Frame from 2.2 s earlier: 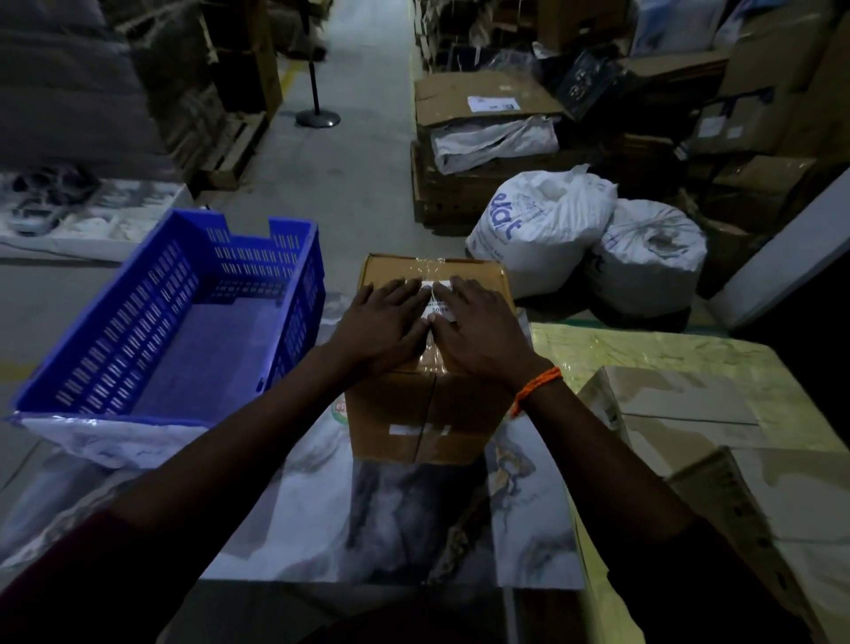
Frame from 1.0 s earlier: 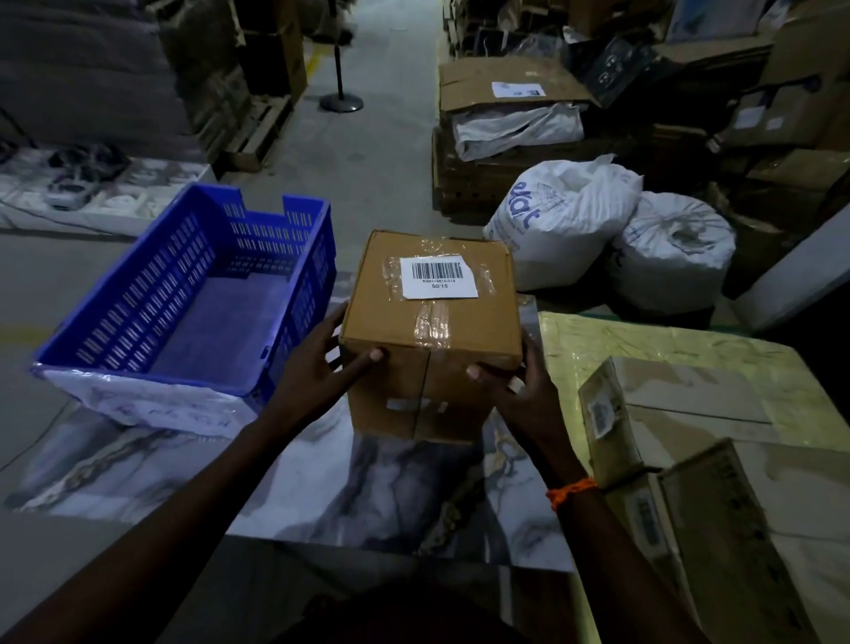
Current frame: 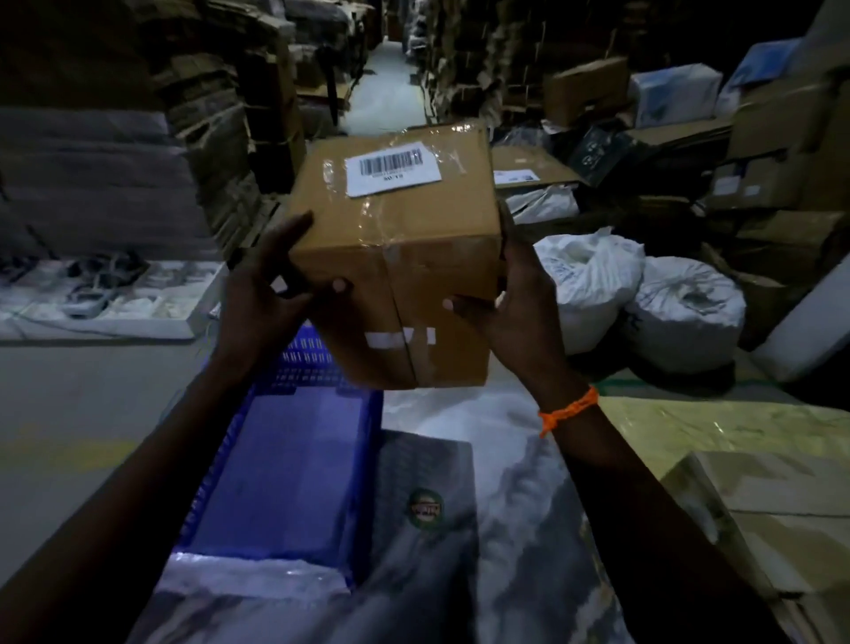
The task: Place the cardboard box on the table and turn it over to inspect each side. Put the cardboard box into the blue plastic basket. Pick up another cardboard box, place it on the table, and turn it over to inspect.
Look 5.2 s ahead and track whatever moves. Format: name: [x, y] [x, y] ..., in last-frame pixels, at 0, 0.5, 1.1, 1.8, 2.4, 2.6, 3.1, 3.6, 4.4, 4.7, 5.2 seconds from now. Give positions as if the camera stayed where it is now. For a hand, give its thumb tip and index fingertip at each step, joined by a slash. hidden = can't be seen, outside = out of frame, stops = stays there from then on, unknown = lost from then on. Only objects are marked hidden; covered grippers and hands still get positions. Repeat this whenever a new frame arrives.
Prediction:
brown cardboard box with barcode label: [398, 252] [253, 299] [285, 331] [302, 349] stops
tan PICO cardboard box: outside outside outside outside outside outside outside outside [601, 551] [602, 555] [583, 543]
left hand: [345, 288]/[310, 217] [201, 318]/[179, 264] [244, 357]/[230, 305] [555, 487]/[558, 467] outside outside outside outside/[830, 468] [506, 637]/[480, 605] [498, 633]/[481, 614] [491, 522]/[476, 501]
right hand: [446, 299]/[503, 218] [298, 332]/[315, 263] [330, 368]/[339, 318] [591, 519]/[625, 485] outside outside outside outside [641, 597]/[677, 543] [650, 611]/[676, 554] [603, 519]/[613, 495]

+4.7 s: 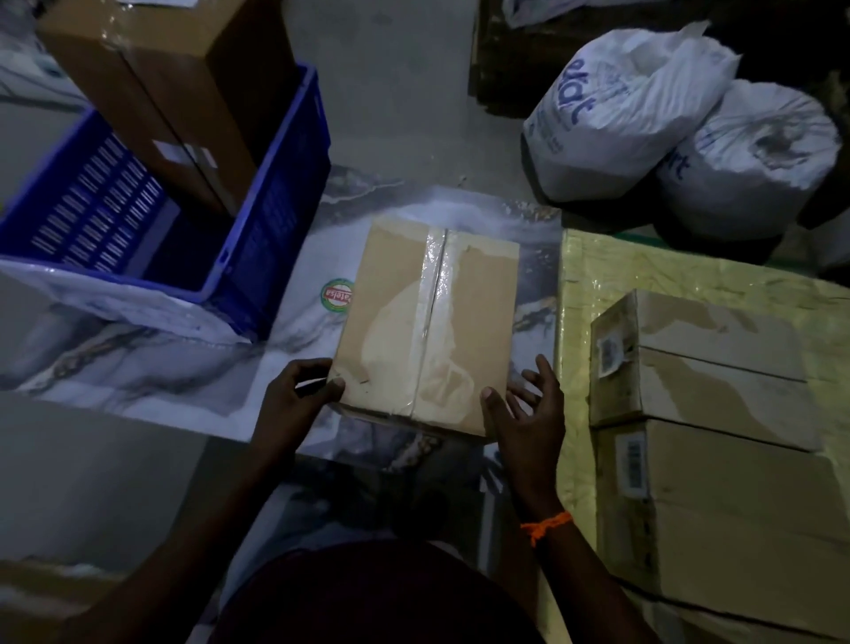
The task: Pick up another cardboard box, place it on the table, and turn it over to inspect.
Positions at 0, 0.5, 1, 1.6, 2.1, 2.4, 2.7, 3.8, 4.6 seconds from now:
tan PICO cardboard box: [428, 329] [434, 333] [435, 339] [449, 230] [442, 268] [444, 263] [449, 264] [444, 317] [438, 332]
left hand: [341, 384]/[333, 370] [364, 301]/[359, 282] [391, 261]/[384, 235] [331, 184]/[341, 191] [340, 226]/[342, 218] [354, 210]/[339, 193] [386, 194]/[380, 179] [354, 353]/[352, 333] [390, 275]/[370, 249]
right hand: [488, 395]/[537, 357] [483, 319]/[508, 303] [485, 284]/[505, 266] [546, 236]/[552, 236] [518, 273]/[535, 264] [516, 260]/[526, 257] [512, 210]/[516, 219] [500, 361]/[508, 357] [479, 301]/[506, 291]

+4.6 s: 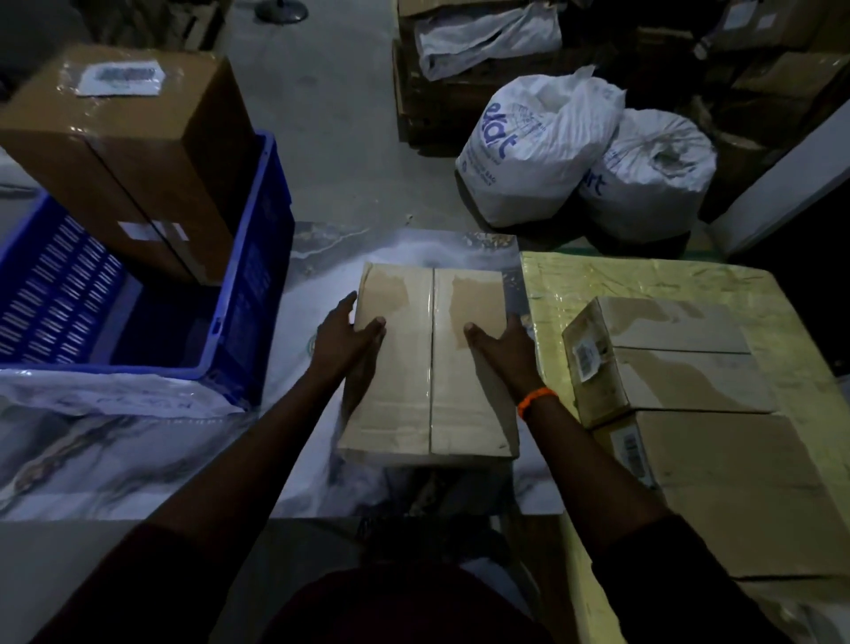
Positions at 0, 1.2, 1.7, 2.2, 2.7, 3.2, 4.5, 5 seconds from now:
tan PICO cardboard box: [430, 365] [478, 317] [533, 323] [429, 319] [401, 331] [407, 340] [424, 362] [426, 361]
left hand: [385, 319]/[358, 297] [395, 305]/[386, 305] [447, 329]/[433, 322] [342, 323]/[346, 297] [305, 340]/[284, 297] [324, 350]/[296, 304] [331, 378]/[329, 369] [357, 315]/[353, 302]
right hand: [471, 330]/[492, 317] [573, 332]/[567, 332] unknown

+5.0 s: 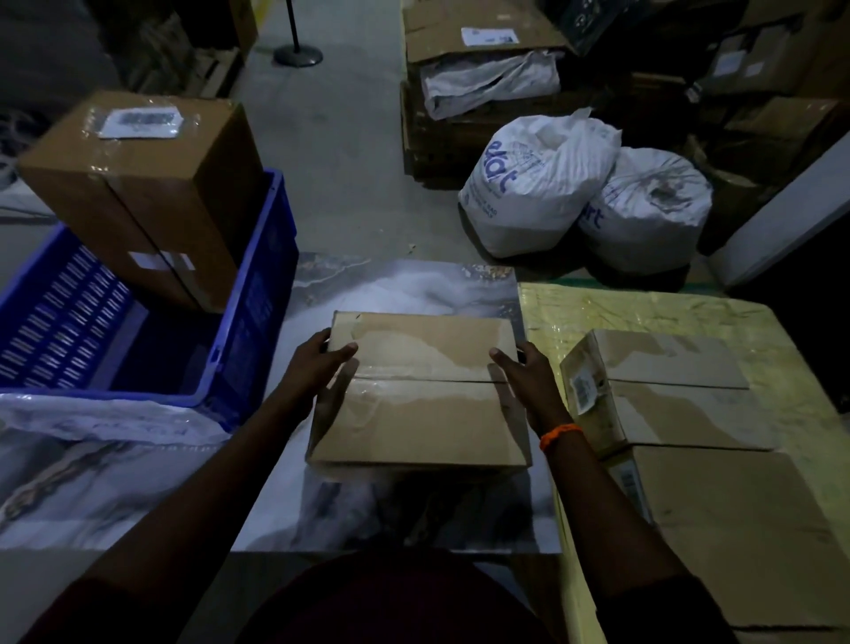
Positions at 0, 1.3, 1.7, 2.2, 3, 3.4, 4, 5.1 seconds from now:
tan PICO cardboard box: [421, 392] [462, 380] [458, 377] [458, 377] [458, 377] [461, 362] [442, 384] [441, 381]
left hand: [354, 345]/[350, 331] [378, 385]/[353, 348] [444, 393]/[441, 358] [441, 394]/[438, 362] [420, 351]/[390, 300] [396, 305]/[373, 309] [382, 415]/[350, 367] [421, 369]/[421, 338]
right hand: [493, 351]/[498, 343] [556, 394]/[571, 381] [456, 389]/[467, 352] [456, 385]/[463, 353] [510, 344]/[554, 310] [544, 300]/[559, 310] [502, 407]/[527, 405] [431, 366]/[449, 335]

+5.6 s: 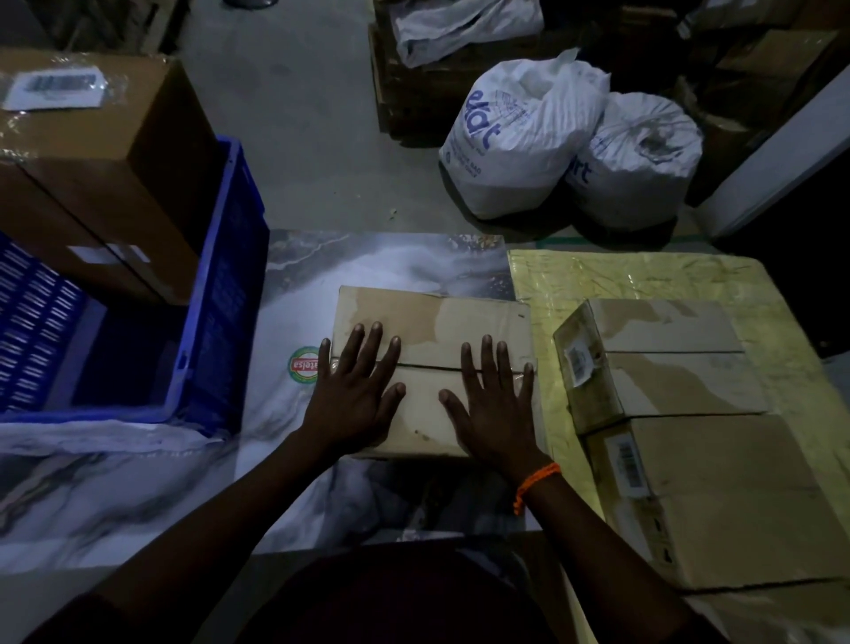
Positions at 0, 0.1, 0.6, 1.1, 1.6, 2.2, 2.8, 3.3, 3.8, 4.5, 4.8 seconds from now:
tan PICO cardboard box: [432, 372] [432, 372] [432, 374] [427, 349] [425, 367] [426, 370] [426, 370] [426, 370] [427, 359] [421, 353] [419, 359]
left hand: [398, 386]/[392, 342] [397, 385]/[392, 343] [381, 325]/[352, 309] [341, 274]/[312, 260] [334, 369]/[304, 337] [393, 359]/[395, 321] [400, 378]/[399, 335] [388, 397]/[386, 340] [375, 327]/[327, 295] [345, 391]/[319, 370] [350, 397]/[317, 367]
right hand: [447, 392]/[471, 347] [446, 393]/[471, 348] [490, 330]/[527, 312] [536, 283]/[549, 281] [523, 375]/[547, 354] [433, 357]/[447, 327] [428, 366]/[439, 333] [451, 398]/[470, 337] [493, 326]/[527, 318] [487, 397]/[526, 379] [486, 393]/[527, 371]

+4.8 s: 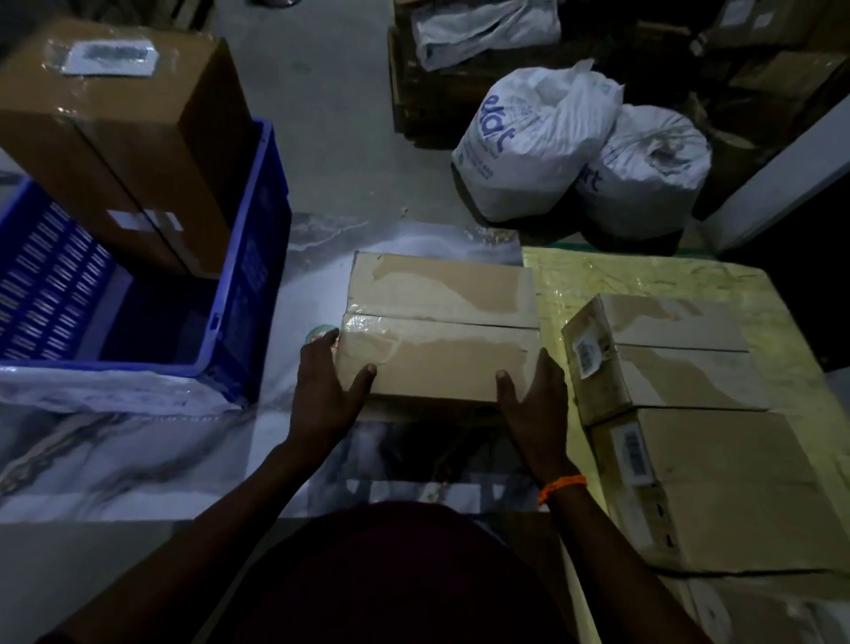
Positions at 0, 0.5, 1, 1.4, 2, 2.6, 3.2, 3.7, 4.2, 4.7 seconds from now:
tan PICO cardboard box: [438, 335] [444, 335] [444, 335] [444, 335] [457, 330] [435, 288] [421, 292] [418, 286] [418, 286] [416, 296]
left hand: [372, 366]/[341, 337] [443, 329]/[429, 298] [426, 355]/[415, 315] [420, 371]/[407, 323] [434, 359]/[400, 311] [400, 339]/[351, 273] [376, 289]/[354, 282] [391, 270]/[399, 246] [371, 310]/[388, 268] [375, 233]/[356, 204]
right hand: [501, 371]/[541, 353] [453, 326]/[466, 294] [457, 357]/[473, 316] [457, 372]/[475, 332] [499, 343]/[545, 321] [452, 319]/[454, 224] [414, 309]/[419, 286] [421, 267]/[435, 253] [431, 330]/[449, 281] [491, 265]/[514, 259]

